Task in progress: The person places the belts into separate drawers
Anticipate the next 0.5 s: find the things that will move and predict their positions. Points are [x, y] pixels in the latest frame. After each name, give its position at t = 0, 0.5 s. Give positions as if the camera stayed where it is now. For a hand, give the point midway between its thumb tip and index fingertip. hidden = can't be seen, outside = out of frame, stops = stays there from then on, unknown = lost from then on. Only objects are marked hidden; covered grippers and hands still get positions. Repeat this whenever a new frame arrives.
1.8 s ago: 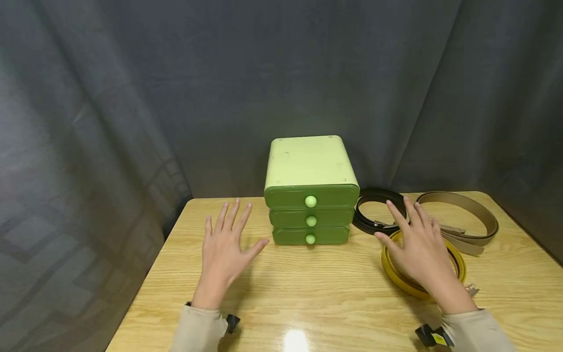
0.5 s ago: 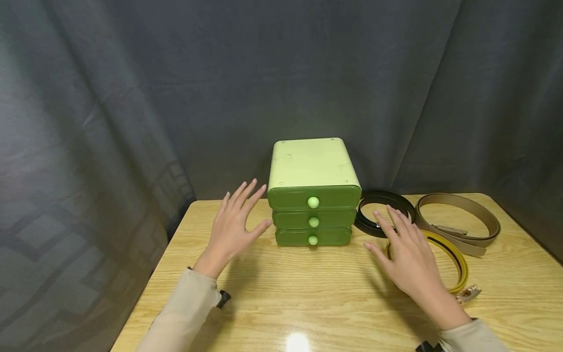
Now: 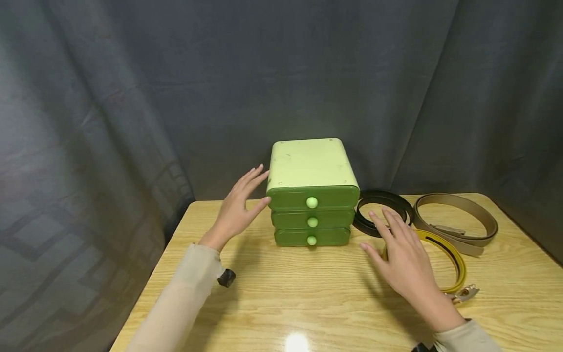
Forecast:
left hand: [272, 185] [278, 172]

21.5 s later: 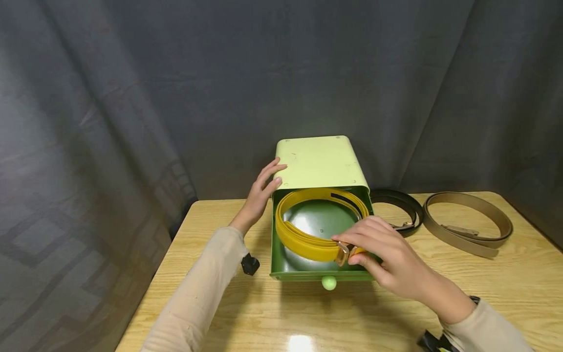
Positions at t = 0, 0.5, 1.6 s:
right hand: [347, 252] [340, 249] [341, 263]

